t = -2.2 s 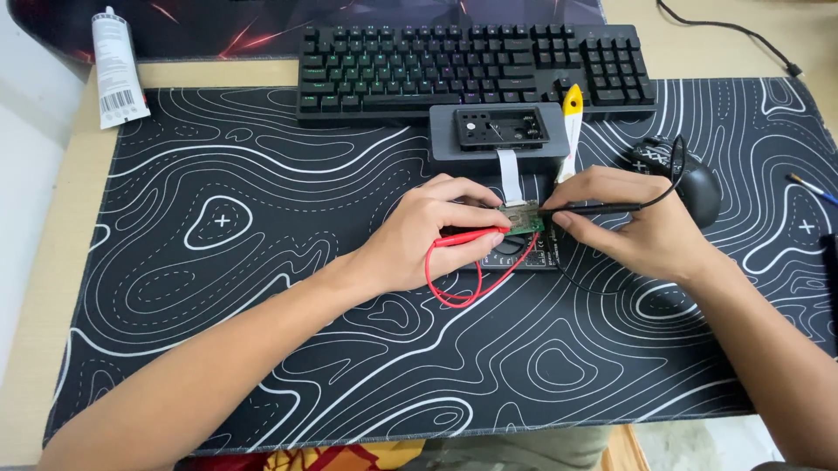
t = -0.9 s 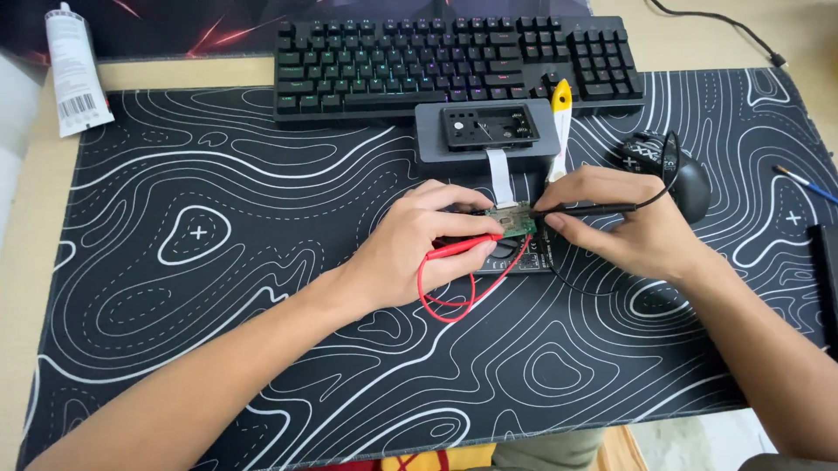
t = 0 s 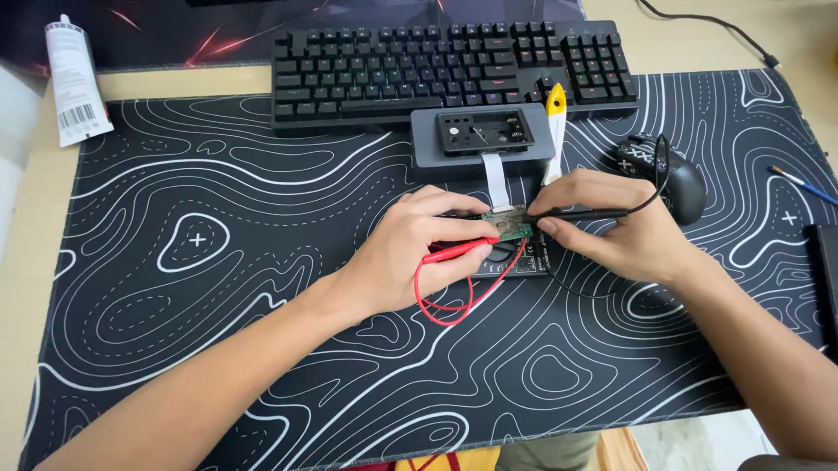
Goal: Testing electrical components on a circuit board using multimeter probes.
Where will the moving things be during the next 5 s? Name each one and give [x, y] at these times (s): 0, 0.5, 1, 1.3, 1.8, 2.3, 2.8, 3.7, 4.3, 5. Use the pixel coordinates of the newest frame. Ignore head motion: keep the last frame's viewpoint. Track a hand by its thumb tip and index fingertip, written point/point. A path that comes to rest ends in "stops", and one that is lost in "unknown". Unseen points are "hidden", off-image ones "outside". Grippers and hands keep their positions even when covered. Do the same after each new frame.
black multimeter probe: [580, 215] [581, 216] [576, 216] [580, 218] [582, 218] [583, 219] [643, 158] [665, 137] [645, 147] [587, 212]
right hand: [541, 225]/[531, 214] [542, 230]/[533, 215] [541, 233]/[529, 216] [541, 236]/[533, 216] [541, 234]/[535, 216] [544, 235]/[533, 216] [602, 163]/[604, 147] [628, 135]/[630, 130] [617, 150]/[615, 140] [545, 229]/[538, 212]

